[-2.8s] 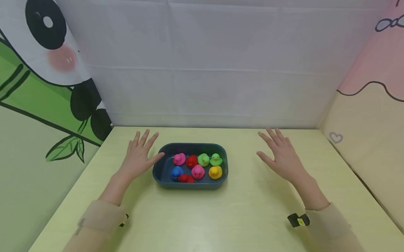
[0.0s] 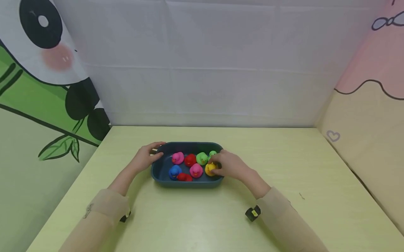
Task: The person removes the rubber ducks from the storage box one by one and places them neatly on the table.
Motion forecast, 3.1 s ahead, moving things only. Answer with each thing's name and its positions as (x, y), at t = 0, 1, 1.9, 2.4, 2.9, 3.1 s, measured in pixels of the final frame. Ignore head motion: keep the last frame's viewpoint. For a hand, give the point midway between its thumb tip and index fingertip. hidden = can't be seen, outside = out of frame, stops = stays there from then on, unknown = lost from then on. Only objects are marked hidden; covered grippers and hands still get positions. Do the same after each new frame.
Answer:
yellow rubber duck: (211, 169) (217, 163) (237, 146) (239, 142) (239, 141) (240, 137)
right hand: (205, 169) (213, 161) (233, 146) (235, 141) (235, 139) (235, 136)

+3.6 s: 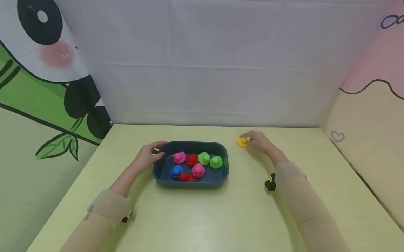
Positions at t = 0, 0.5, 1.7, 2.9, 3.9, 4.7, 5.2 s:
right hand: (237, 139) (236, 142) (230, 140) (212, 154) (209, 156) (209, 158) (207, 159)

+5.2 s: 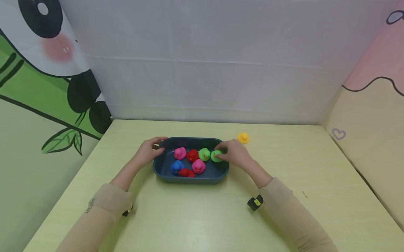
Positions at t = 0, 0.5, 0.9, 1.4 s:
green rubber duck: (217, 156) (221, 146) (229, 130) (237, 128)
left hand: (160, 143) (164, 141) (169, 135) (168, 136)
right hand: (209, 153) (214, 144) (222, 129) (232, 126)

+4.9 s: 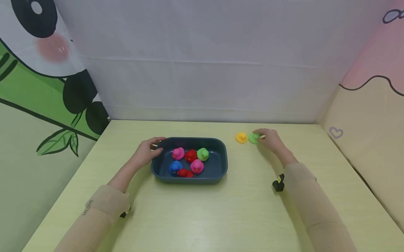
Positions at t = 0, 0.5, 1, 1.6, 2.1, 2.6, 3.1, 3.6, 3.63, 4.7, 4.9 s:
right hand: (249, 135) (250, 135) (252, 133) (246, 134) (237, 135) (227, 137) (217, 140) (205, 148) (204, 148) (201, 150) (201, 151)

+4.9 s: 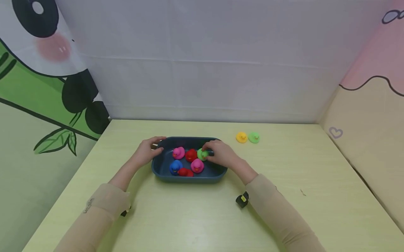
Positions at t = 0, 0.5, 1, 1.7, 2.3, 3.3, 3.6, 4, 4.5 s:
green rubber duck: (203, 154) (203, 154) (206, 154) (215, 150) (234, 143) (261, 132) (265, 131) (269, 130) (271, 134)
right hand: (199, 154) (198, 155) (200, 154) (211, 151) (229, 144) (259, 134) (263, 132) (266, 131) (267, 134)

